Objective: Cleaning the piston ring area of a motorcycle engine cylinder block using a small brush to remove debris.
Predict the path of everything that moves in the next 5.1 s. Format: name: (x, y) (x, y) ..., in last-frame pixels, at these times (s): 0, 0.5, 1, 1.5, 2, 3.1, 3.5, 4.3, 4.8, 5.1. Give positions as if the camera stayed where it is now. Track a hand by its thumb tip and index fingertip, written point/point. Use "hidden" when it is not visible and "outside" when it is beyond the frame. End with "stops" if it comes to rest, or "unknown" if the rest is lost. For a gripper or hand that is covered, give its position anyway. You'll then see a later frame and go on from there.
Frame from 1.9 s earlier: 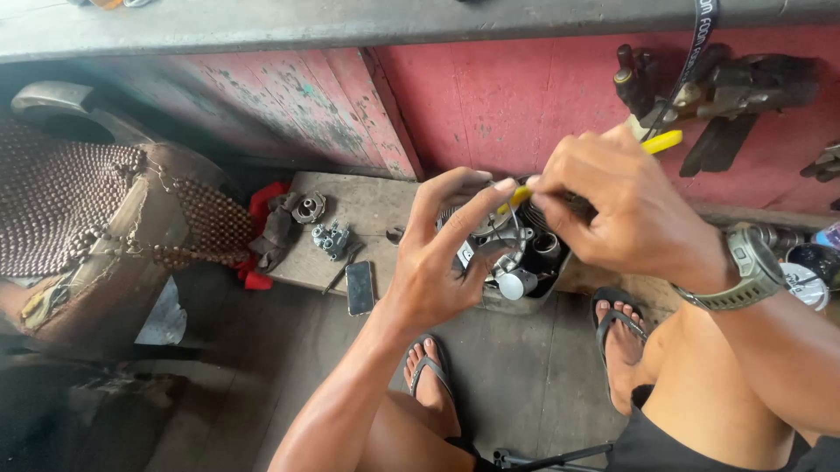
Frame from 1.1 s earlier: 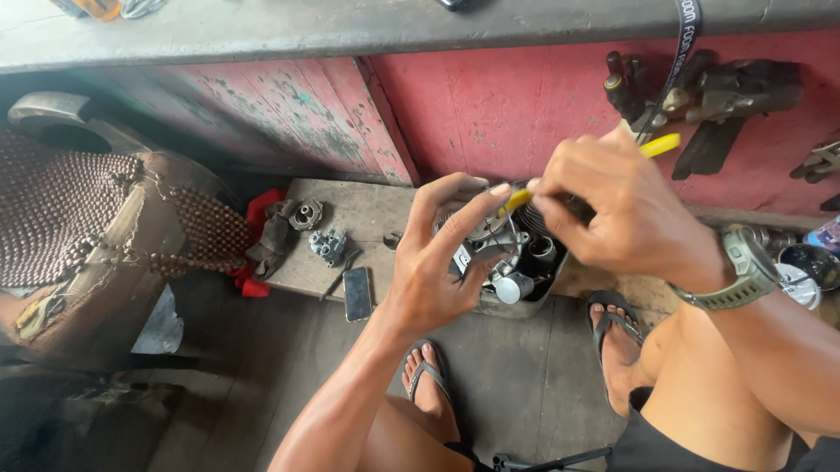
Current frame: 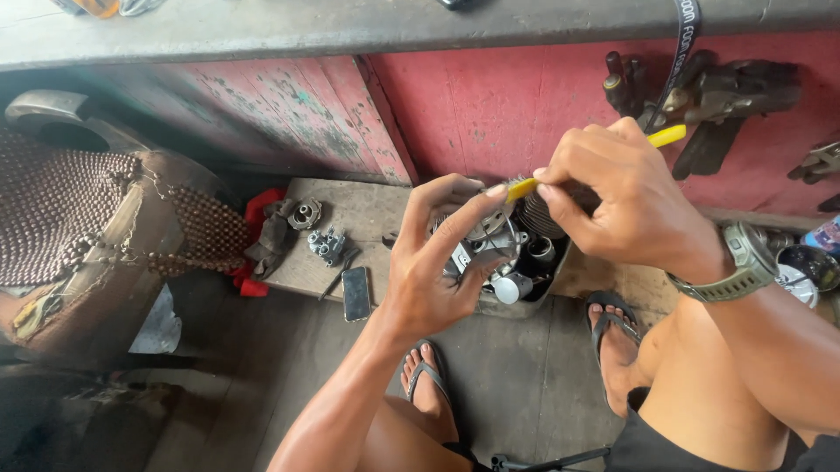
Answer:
yellow-handled small brush: (593, 163) (574, 177) (564, 191) (569, 186) (579, 175) (561, 194) (564, 192) (553, 206) stops
left hand: (505, 243)/(495, 192) (508, 242)/(496, 187) (512, 244)/(489, 181) (512, 247)/(487, 178) (515, 262)/(485, 187) (517, 256)/(484, 188) (514, 254)/(480, 183) (511, 263)/(473, 189) (508, 268)/(467, 197) (513, 272)/(463, 189)
right hand: (546, 185)/(548, 188) (531, 198)/(535, 205) (523, 217)/(523, 217) (528, 211)/(530, 212) (532, 197)/(534, 199) (520, 218)/(521, 221) (514, 219)/(529, 226) (506, 233)/(523, 238) (504, 231)/(514, 234) (502, 229)/(512, 231)

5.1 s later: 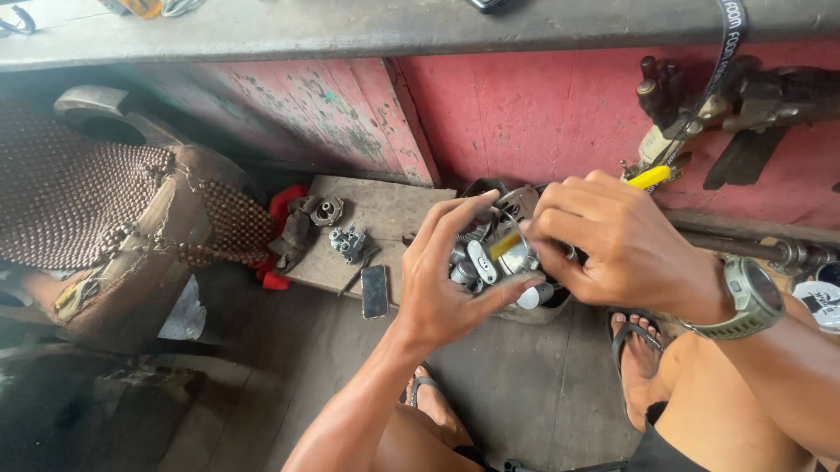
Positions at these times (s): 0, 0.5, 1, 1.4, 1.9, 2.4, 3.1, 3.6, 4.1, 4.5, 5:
yellow-handled small brush: (579, 211) (588, 202) (588, 194) (598, 191) (603, 177) (588, 185) (587, 187) (604, 174) (590, 183) (608, 175) (616, 168)
left hand: (539, 279)/(492, 194) (540, 275)/(501, 206) (537, 265)/(493, 198) (534, 263)/(493, 199) (535, 260)/(483, 194) (533, 265)/(469, 195) (531, 262)/(460, 191) (528, 256)/(463, 192) (528, 258)/(488, 205) (521, 253)/(484, 207) (517, 254)/(483, 205)
right hand: (529, 235)/(539, 237) (530, 222)/(547, 230) (530, 220)/(540, 226) (540, 214)/(551, 227) (542, 196)/(551, 206) (528, 209)/(539, 219) (530, 215)/(547, 227) (546, 190)/(548, 200) (531, 202)/(542, 215) (541, 196)/(555, 213) (549, 181)/(557, 199)

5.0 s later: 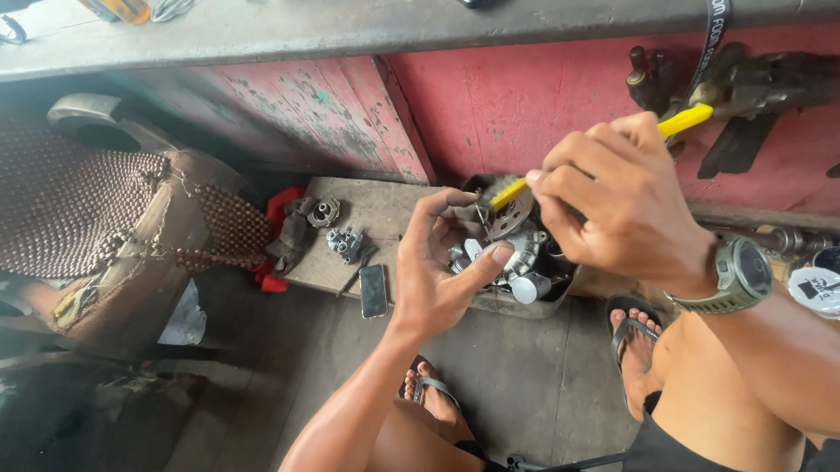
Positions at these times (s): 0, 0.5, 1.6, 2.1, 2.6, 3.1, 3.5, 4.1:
yellow-handled small brush: (601, 159) (592, 169) (573, 171) (563, 189) (590, 158) (564, 182) (579, 168) (579, 181)
left hand: (507, 248)/(472, 200) (491, 245)/(471, 186) (520, 254)/(457, 170) (521, 261)/(443, 169) (515, 256)/(472, 188) (518, 257)/(485, 200) (510, 257)/(486, 204) (492, 243)/(453, 174)
right hand: (536, 174)/(545, 191) (553, 183)/(556, 177) (517, 197)/(532, 205) (517, 217)/(521, 219) (536, 180)/(540, 186) (518, 211)/(518, 211) (527, 196)/(532, 200) (542, 200)/(541, 187)

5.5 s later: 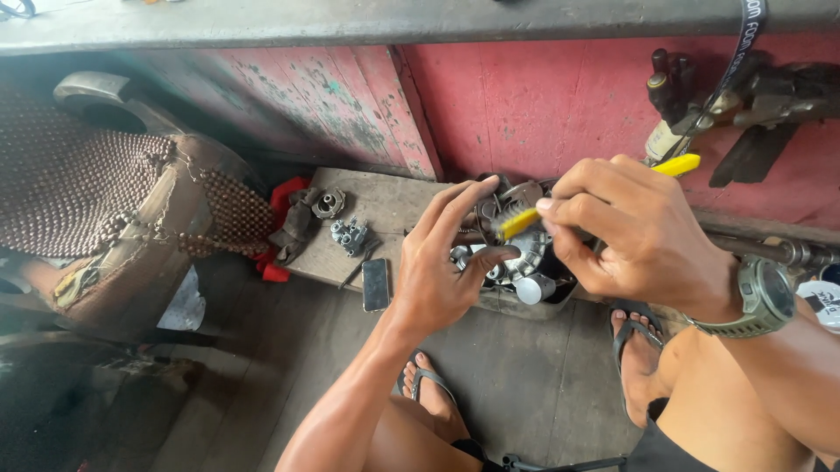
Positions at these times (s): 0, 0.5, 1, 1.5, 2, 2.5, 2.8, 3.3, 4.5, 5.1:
yellow-handled small brush: (598, 195) (588, 196) (584, 204) (603, 181) (593, 194) (592, 200) (599, 199) (601, 197) (615, 183) (600, 194)
left hand: (518, 251)/(493, 183) (503, 239)/(488, 180) (504, 244)/(488, 178) (520, 241)/(499, 176) (521, 245)/(504, 180) (519, 245)/(504, 182) (500, 242)/(509, 174) (497, 242)/(512, 183) (511, 247)/(509, 187) (510, 248)/(506, 187)
right hand: (550, 212)/(552, 217) (538, 222)/(549, 226) (541, 230)/(539, 224) (558, 205)/(563, 204) (548, 219)/(551, 218) (543, 224)/(546, 223) (550, 224)/(553, 225) (549, 224)/(557, 229) (569, 197)/(568, 189) (559, 207)/(560, 201)

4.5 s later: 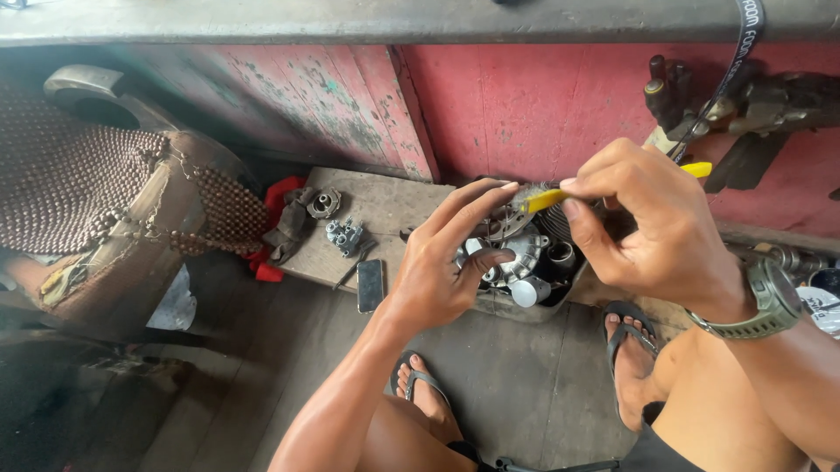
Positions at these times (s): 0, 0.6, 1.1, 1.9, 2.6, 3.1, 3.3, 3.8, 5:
yellow-handled small brush: (617, 186) (602, 197) (601, 199) (606, 194) (583, 213) (598, 186) (587, 193) (577, 206) (593, 194)
left hand: (511, 249)/(510, 188) (511, 249)/(507, 189) (514, 252)/(514, 193) (509, 259)/(498, 180) (529, 270)/(501, 191) (535, 267)/(507, 195) (538, 266)/(509, 198) (538, 267)/(517, 198) (534, 252)/(528, 203)
right hand: (571, 199)/(570, 192) (560, 210)/(562, 203) (553, 216)/(554, 212) (564, 205)/(566, 196) (540, 232)/(536, 225) (549, 209)/(549, 209) (538, 223)/(536, 221) (543, 232)/(550, 234) (549, 215)/(549, 216)

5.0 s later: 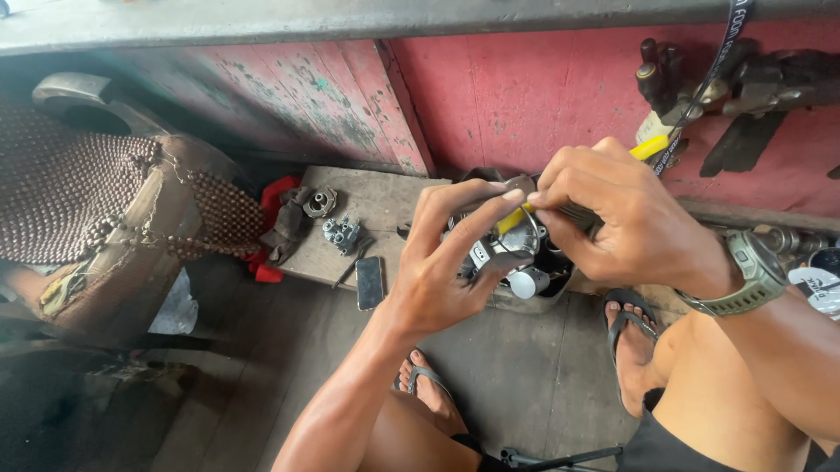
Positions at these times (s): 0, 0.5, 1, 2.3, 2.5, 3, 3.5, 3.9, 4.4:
yellow-handled small brush: (581, 185) (570, 197) (598, 169) (573, 192) (596, 171) (588, 175) (574, 187) (586, 175) (579, 181)
left hand: (524, 247)/(515, 197) (526, 255)/(505, 196) (528, 255)/(496, 185) (532, 254)/(487, 184) (532, 253)/(484, 183) (532, 247)/(486, 184) (529, 242)/(484, 185) (529, 246)/(480, 182) (527, 244)/(482, 189)
right hand: (538, 208)/(538, 209) (531, 225)/(534, 222) (548, 198)/(556, 200) (527, 218)/(531, 224) (541, 197)/(551, 207) (533, 203)/(538, 207) (526, 212)/(531, 220) (532, 201)/(537, 208) (527, 205)/(532, 212)

